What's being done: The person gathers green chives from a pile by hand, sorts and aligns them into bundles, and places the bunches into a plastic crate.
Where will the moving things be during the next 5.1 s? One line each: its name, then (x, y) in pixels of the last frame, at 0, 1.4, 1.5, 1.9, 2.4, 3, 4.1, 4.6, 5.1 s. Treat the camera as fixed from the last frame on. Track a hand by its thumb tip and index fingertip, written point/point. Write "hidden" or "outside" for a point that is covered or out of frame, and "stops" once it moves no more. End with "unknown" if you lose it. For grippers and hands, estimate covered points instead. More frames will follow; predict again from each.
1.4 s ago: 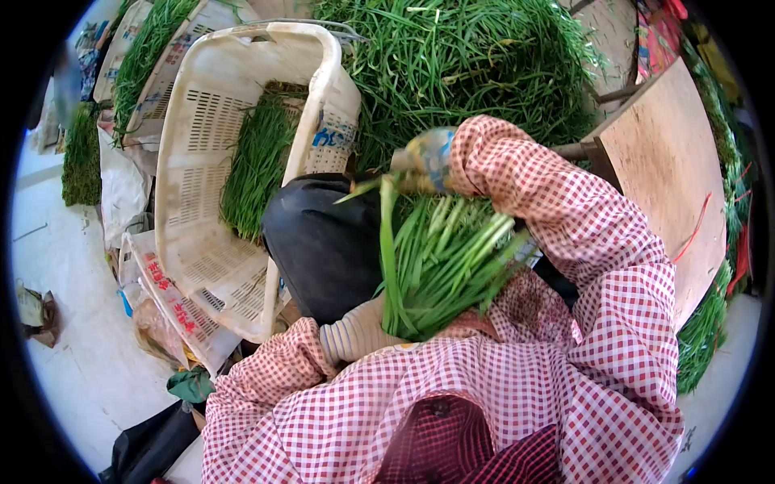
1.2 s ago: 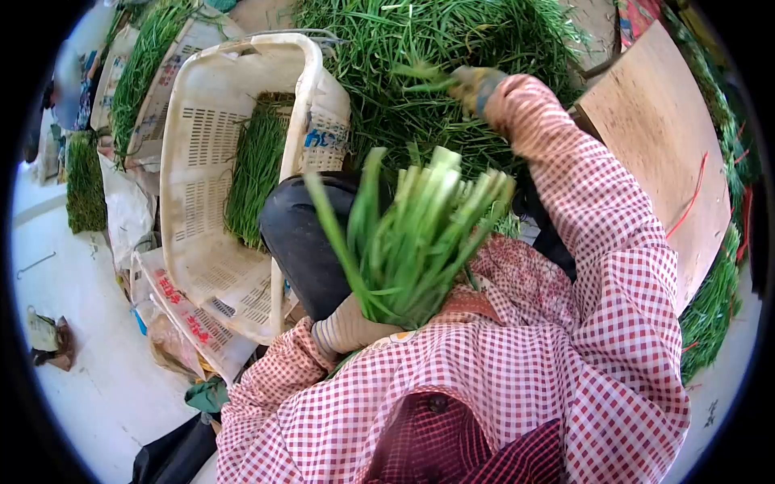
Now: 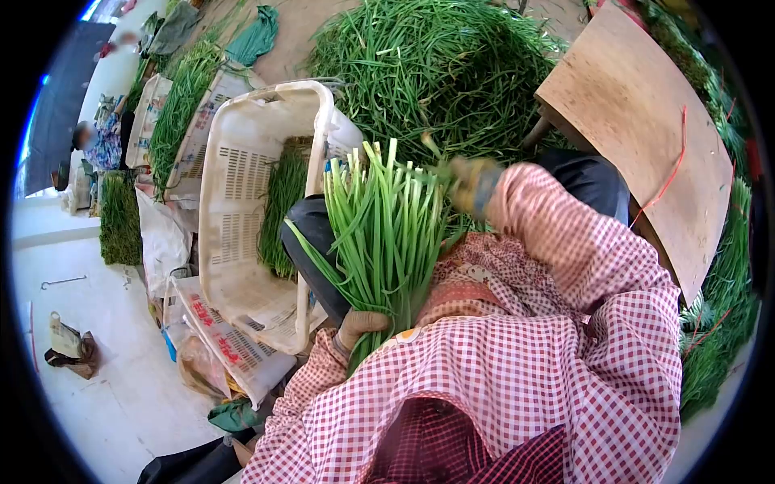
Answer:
bunch of green chives: (385, 252) (376, 249) (355, 249) (447, 245) (457, 253) (409, 236) (432, 236) (425, 246) (434, 253)
left hand: (384, 326)/(399, 281) (397, 330)/(394, 283) (384, 332)/(381, 284) (416, 291)/(394, 232) (420, 325)/(445, 269) (423, 284)/(406, 244) (422, 282)/(405, 249) stops
right hand: (451, 168)/(438, 174) (477, 144)/(469, 102) (446, 148)/(449, 131) (475, 119)/(421, 130) (449, 124)/(435, 127) (421, 247)/(438, 173) (424, 177)/(415, 151) (432, 228)/(414, 191) (427, 191)/(423, 181)

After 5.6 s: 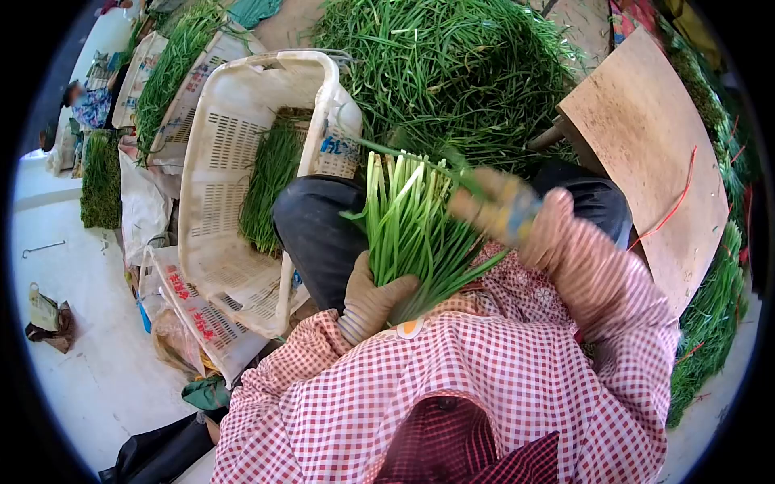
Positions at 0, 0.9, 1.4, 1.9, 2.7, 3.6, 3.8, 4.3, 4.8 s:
bunch of green chives: (414, 242) (454, 256) (419, 250) (417, 258) (415, 246) (417, 237) (416, 237) (405, 241) (409, 249)
left hand: (415, 278)/(396, 247) (436, 298)/(417, 246) (408, 298)/(409, 256) (403, 301)/(419, 260) (395, 281)/(411, 253) (397, 276)/(405, 243) (395, 276)/(402, 245) (380, 283)/(396, 246) (381, 298)/(394, 240)
right hand: (456, 200)/(461, 184) (420, 202)/(406, 194) (483, 77)/(476, 90) (452, 217)/(445, 151) (486, 53)/(481, 51) (438, 186)/(444, 190) (433, 161)/(434, 165) (498, 216)/(494, 212) (506, 133)/(453, 126)

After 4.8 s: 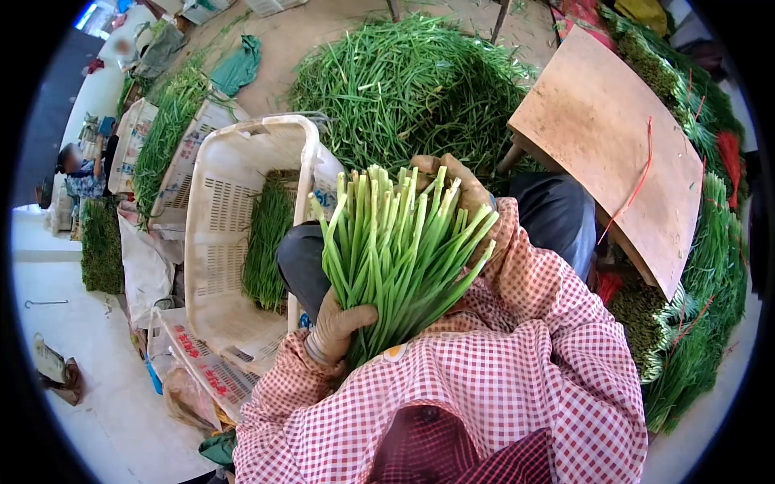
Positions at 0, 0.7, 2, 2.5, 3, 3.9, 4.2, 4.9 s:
bunch of green chives: (394, 266) (439, 253) (443, 87) (373, 135) (345, 170) (612, 48) (534, 95) (372, 139)
left hand: (376, 312)/(381, 265) (471, 274)/(428, 183) (390, 268)/(394, 254) (438, 212)/(510, 210) (356, 215)/(404, 172) (620, 124)/(624, 102) (548, 105)/(552, 96) (408, 165)/(424, 132)
right hand: (455, 156)/(412, 160) (457, 152)/(436, 167) (432, 3)/outside (391, 89)/(381, 51) (414, 355)/(348, 303) (603, 77)/(590, 59) (527, 59)/(500, 60) (426, 165)/(435, 138)

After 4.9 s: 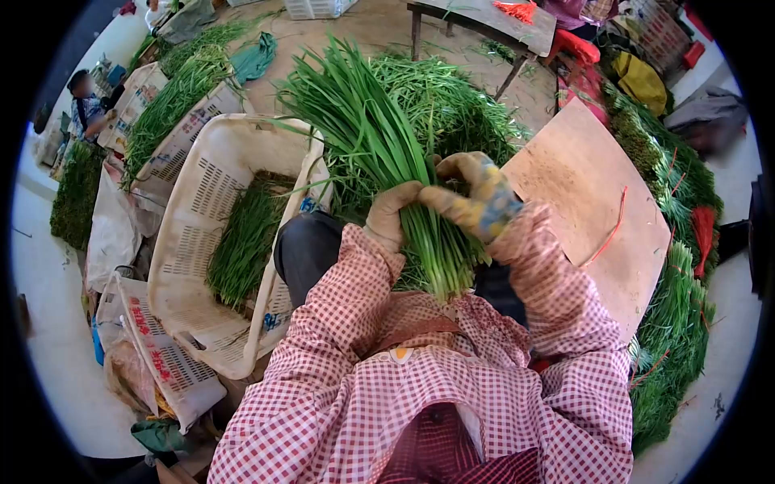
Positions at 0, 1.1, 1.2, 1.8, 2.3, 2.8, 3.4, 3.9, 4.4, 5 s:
bunch of green chives: (387, 157) (340, 146) (350, 156) (313, 170) (347, 177) (323, 166) (300, 169) (343, 145) (356, 128) (455, 159)
left hand: (415, 186)/(432, 162) (344, 131)/(359, 129) (356, 137)/(370, 137) (288, 153)/(307, 122) (333, 151)/(357, 133) (306, 139)/(329, 133) (278, 148)/(296, 130) (334, 129)/(351, 113) (388, 128)/(391, 123) (410, 167)/(422, 168)
right hand: (434, 187)/(442, 169) (425, 238)/(413, 206) (416, 237)/(407, 216) (463, 235)/(457, 214) (430, 245)/(426, 233) (421, 255)/(433, 228) (456, 277)/(462, 221) (488, 207)/(502, 116) (435, 209)/(414, 173) (458, 248)/(440, 225)

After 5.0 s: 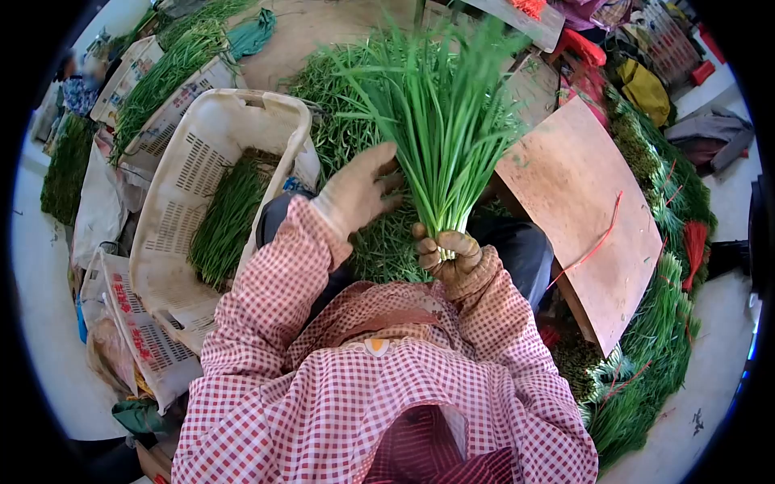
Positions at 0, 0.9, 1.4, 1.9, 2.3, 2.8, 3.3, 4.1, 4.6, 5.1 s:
bunch of green chives: (446, 145) (434, 193) (477, 242) (552, 21) (509, 149) (607, 162) (584, 205) (584, 206) (580, 192) (601, 189)
left hand: (397, 150)/(410, 152) (401, 174)/(422, 157) (271, 128)/(277, 120) (390, 207)/(392, 188) (509, 151)/(532, 157) (555, 78)/(552, 84) (586, 269)/(593, 258) (570, 276)/(577, 265) (565, 271)/(573, 268) (548, 278)/(557, 276)
right hand: (442, 238)/(425, 214) (527, 270)/(533, 230) (557, 263)/(565, 242) (624, 134)/(611, 108) (573, 249)/(565, 198) (633, 245)/(644, 214) (605, 291)/(626, 255) (607, 257)/(627, 223) (599, 265)/(622, 229) (621, 251)/(636, 230)

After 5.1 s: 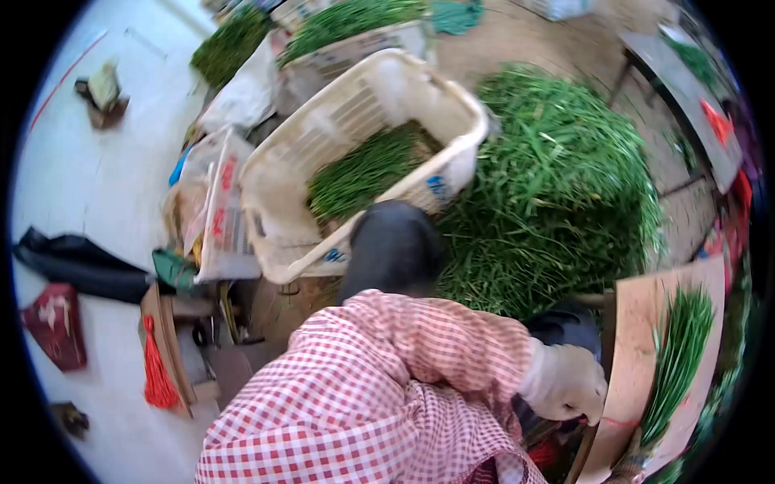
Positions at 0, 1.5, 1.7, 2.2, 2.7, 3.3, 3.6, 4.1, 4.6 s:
bunch of green chives: (678, 357) hidden hidden hidden hidden hidden hidden hidden (664, 367)
bunch of green chives: (366, 173) (367, 171) (368, 177) (382, 204) (393, 204) (398, 219) (401, 221) (398, 228) (307, 146)
white plastic crate: (361, 167) (344, 154) (339, 157) (348, 155) (364, 150) (365, 151) (363, 152) (358, 152) (346, 155)
left hand: (569, 416)/(577, 420) (342, 181)/(330, 166) (343, 190)/(332, 178) (358, 235)/(349, 225) (394, 197)/(374, 185) (407, 228)/(405, 216) (403, 233)/(406, 224) (406, 239)/(411, 225) (314, 143)/(313, 135)
right hand: (648, 427)/(673, 418) (402, 172)/(401, 157) (401, 171)/(401, 157) (404, 170)/(403, 155) (408, 172)/(406, 155) (406, 170)/(406, 154) stops

